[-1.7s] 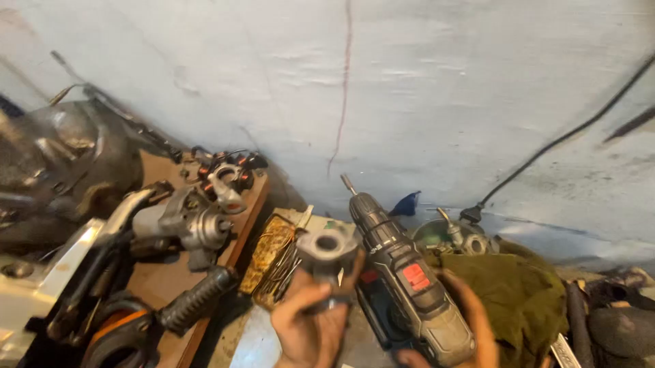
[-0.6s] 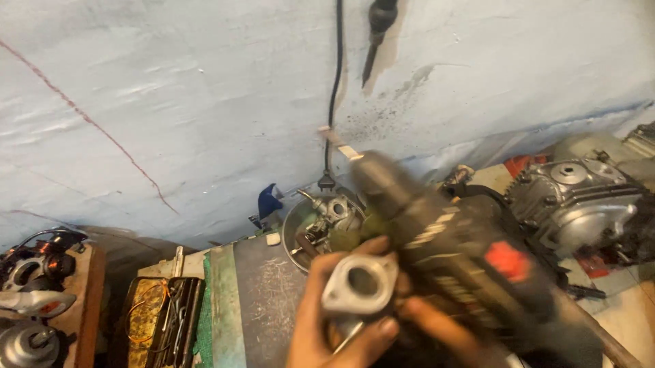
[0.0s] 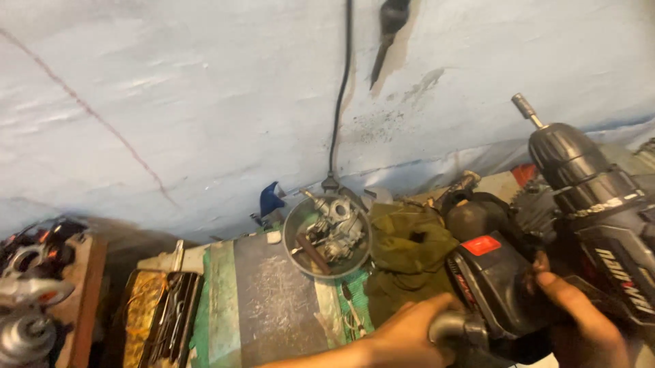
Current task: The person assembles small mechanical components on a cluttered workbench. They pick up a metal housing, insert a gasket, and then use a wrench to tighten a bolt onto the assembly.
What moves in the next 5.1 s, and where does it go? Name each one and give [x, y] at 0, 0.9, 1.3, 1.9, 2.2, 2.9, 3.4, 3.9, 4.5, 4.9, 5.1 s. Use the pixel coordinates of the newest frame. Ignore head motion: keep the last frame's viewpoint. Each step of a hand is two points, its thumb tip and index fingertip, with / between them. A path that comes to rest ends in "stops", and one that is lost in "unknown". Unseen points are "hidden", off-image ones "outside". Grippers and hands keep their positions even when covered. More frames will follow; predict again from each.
cordless drill: [599, 240] [581, 254] [532, 262] [505, 273] [495, 270] [493, 271] [386, 325] stops
curved metal intake housing: [458, 330] [422, 293] [387, 300] [401, 321] [401, 325] [451, 285] [299, 255] [271, 268] [200, 329] [208, 300] [219, 299]
round steel bowl: [326, 235] [326, 235] [326, 235] [326, 235] [326, 235] [326, 235] [324, 244] [304, 258] [234, 312] [209, 318] [209, 318]
gray carburetor: [336, 227] [336, 227] [336, 227] [336, 227] [336, 227] [336, 227] [336, 227] [336, 227] [336, 227] [256, 308] [263, 300]
left hand: [449, 356]/[461, 316] [418, 328]/[429, 284] [379, 326]/[398, 285] [396, 343]/[410, 306] [388, 358]/[403, 302] [436, 300]/[437, 269] [307, 265]/[298, 243] [274, 276]/[271, 255] [207, 334]/[200, 315] [202, 313]/[199, 292] [221, 310]/[212, 302]
right hand: [545, 279]/[539, 262] [545, 292]/[537, 290] [501, 289]/[496, 259] [483, 291]/[466, 261] [472, 294]/[465, 281] [469, 265]/[512, 233] [369, 235]/[372, 207] [348, 237]/[340, 212] [296, 284]/[290, 255] [273, 309]/[240, 277] [273, 301]/[257, 271]

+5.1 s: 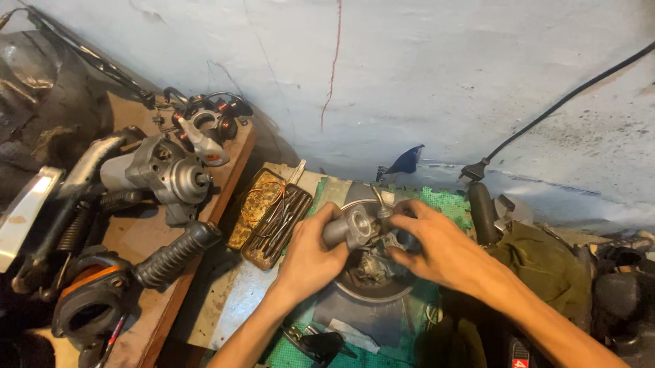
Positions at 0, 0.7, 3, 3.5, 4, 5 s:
cordless drill: [520, 353] hidden hidden hidden [393, 244] [183, 339]
curved metal intake housing: [348, 228] [299, 241] [320, 269] [386, 311] [310, 367] [275, 339]
gray carburetor: [381, 250] [475, 292] [403, 303] stops
left hand: [346, 238]/[340, 227] [321, 257]/[315, 228] [340, 269]/[343, 263] [417, 334]/[406, 306] outside/[337, 311] [301, 340]/[280, 295]
right hand: [391, 257]/[386, 221] [497, 319]/[504, 282] unknown

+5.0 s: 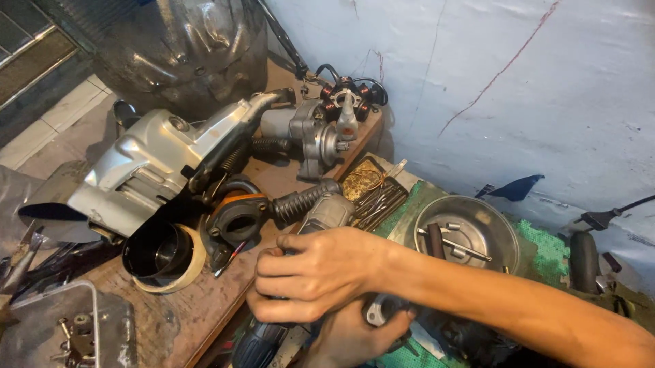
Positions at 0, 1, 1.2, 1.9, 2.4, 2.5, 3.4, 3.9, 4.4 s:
cordless drill: [302, 276] [288, 268] stops
curved metal intake housing: [381, 310] [409, 235] [426, 236] [411, 221] [464, 229] [471, 237] [466, 255] hidden hidden
brown sandpaper roll: [435, 242] [435, 242] [435, 242] [497, 228] [511, 241] [511, 246] [494, 234] [494, 234] hidden
left hand: [409, 320]/[392, 274] [433, 243]/[423, 214] [449, 250]/[443, 215] [437, 229]/[426, 203] [477, 248]/[467, 212] [476, 253]/[467, 215] [463, 253]/[461, 243] [449, 327]/[457, 321] unknown
right hand: [274, 304]/[270, 291] [526, 241]/[512, 214] [489, 258]/[480, 235] [518, 244]/[520, 225] [494, 255]/[488, 214] [484, 258]/[479, 215] [580, 348]/[591, 304] [468, 298]/[459, 263] [12, 327]/outside

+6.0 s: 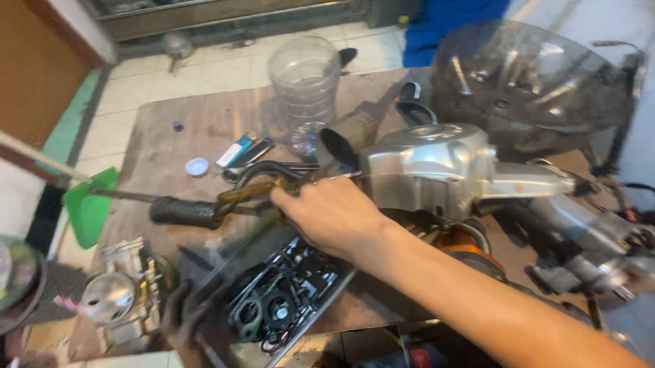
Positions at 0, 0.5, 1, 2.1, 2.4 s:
clear plastic parts container: [274, 291] [274, 274] [388, 350] hidden hidden
right hand: [296, 214]/[282, 196] [322, 220]/[311, 197] [474, 270]/[461, 237] unknown

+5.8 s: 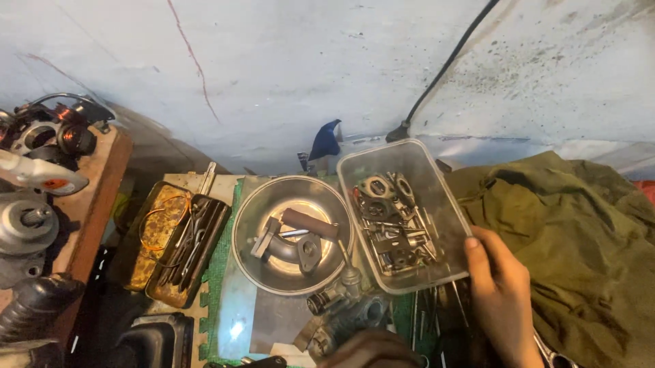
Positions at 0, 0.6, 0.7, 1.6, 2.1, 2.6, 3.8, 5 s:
curved metal intake housing: [290, 248] [290, 248] [290, 248] [290, 248] [290, 248] [290, 248] [265, 238] [282, 240]
round steel bowl: [293, 235] [293, 235] [293, 224] [275, 222] [274, 228] stops
gray carburetor: [348, 312] [348, 312] [348, 312] [348, 312] [362, 307] [354, 300] [353, 318] [353, 318]
clear plastic parts container: [404, 215] [403, 205] [402, 207] [411, 204] [409, 201] [394, 205] stops
left hand: outside/[414, 364] [335, 328]/[322, 294] [329, 327]/[317, 281] [304, 278]/[285, 262] [391, 325]/[382, 290] [388, 319]/[381, 283] [269, 256]/[268, 226] [276, 265]/[277, 233]
right hand: [471, 243]/[470, 231] [462, 239]/[463, 227] [463, 241]/[464, 229] [463, 240]/[467, 227] [459, 218]/[465, 196] [408, 196]/[412, 174] [436, 224]/[410, 176] [439, 215]/[415, 173]

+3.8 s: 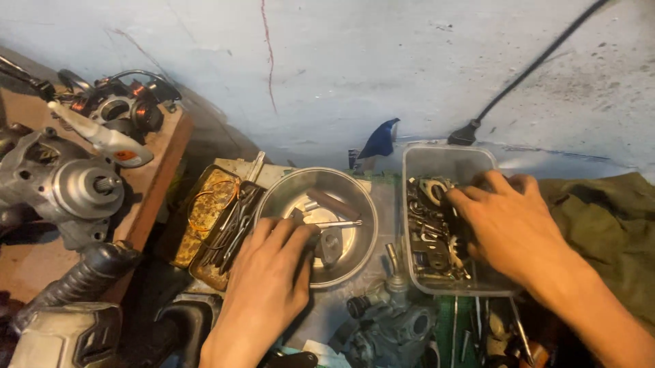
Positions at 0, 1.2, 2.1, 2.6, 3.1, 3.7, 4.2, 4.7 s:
curved metal intake housing: [319, 243] [333, 246] [349, 253] [289, 281] [372, 328] [343, 325] outside [336, 365]
thick oval flange gasket: [428, 213] [428, 213] [422, 220] [428, 191] [412, 212] [382, 255] [372, 286] [363, 292]
left hand: [307, 259]/[310, 229] [312, 269]/[316, 237] [356, 274]/[360, 204] [252, 252]/[297, 241] [343, 282]/[374, 258] [328, 294]/[349, 231] [348, 325]/[355, 249] [365, 334]/[350, 264]
right hand: [479, 246]/[456, 192] [484, 238]/[462, 190] [423, 249]/[420, 201] [446, 203]/[432, 181] [433, 229]/[410, 178] [418, 270]/[395, 227] [407, 300]/[401, 248] [395, 308]/[389, 257]

